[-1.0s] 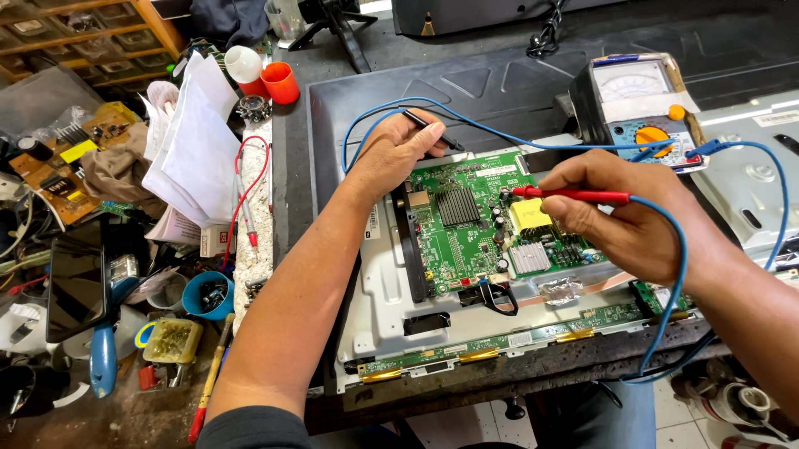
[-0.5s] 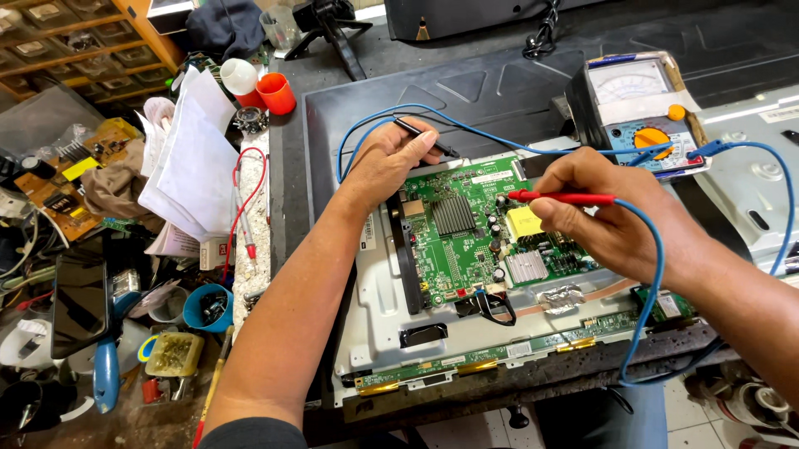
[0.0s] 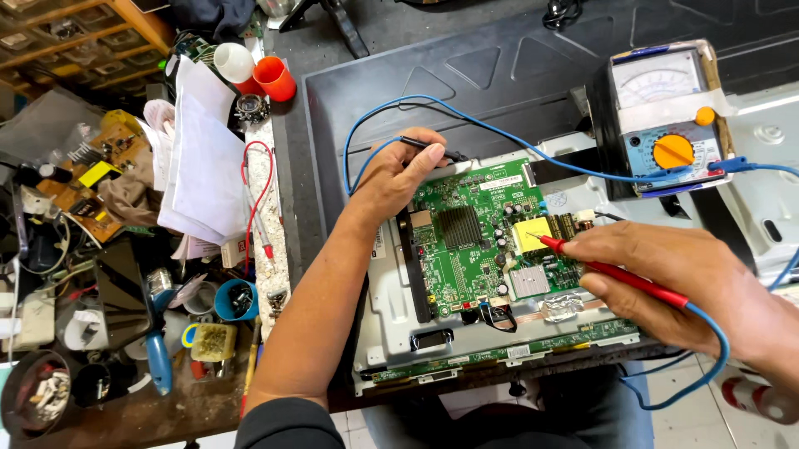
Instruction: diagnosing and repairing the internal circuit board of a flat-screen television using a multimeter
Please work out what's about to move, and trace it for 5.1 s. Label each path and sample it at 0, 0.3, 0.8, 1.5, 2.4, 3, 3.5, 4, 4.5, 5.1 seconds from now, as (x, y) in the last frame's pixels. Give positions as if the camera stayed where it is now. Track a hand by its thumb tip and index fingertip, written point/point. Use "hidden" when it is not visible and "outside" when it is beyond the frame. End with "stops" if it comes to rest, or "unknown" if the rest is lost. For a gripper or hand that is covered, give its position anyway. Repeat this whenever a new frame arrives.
red test probe with blue lead: (618, 274) (646, 298) (715, 349) (643, 287) (544, 248) (535, 251) (566, 250) (617, 129) (656, 36) (656, 36)
left hand: (438, 150)/(444, 149) (436, 151)/(444, 152) (423, 147)/(439, 165) (435, 161)/(434, 156) (409, 180)/(411, 168) (406, 179)/(410, 168) (407, 174)/(407, 166) (410, 173)/(414, 165) (411, 173)/(413, 166) (419, 178)/(413, 169)
right hand: (592, 290)/(569, 251) (629, 303)/(606, 272) (729, 357)/(690, 333) (629, 272)/(611, 259) (521, 224)/(510, 207) (512, 229)/(511, 215) (550, 225)/(543, 207) unknown

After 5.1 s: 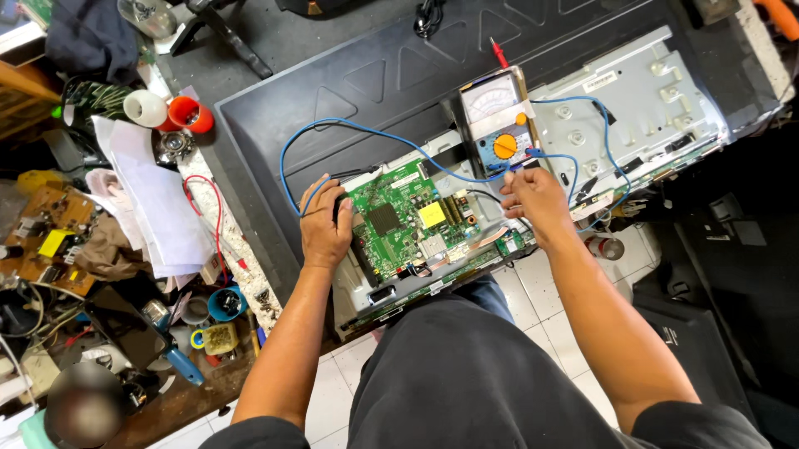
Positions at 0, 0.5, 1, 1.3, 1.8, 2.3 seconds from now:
right hand: (511, 179)/(511, 180) (532, 139)/(548, 126) (513, 132)/(527, 117) (510, 168)/(524, 165) (468, 195)/(470, 192) (468, 193)/(473, 193)

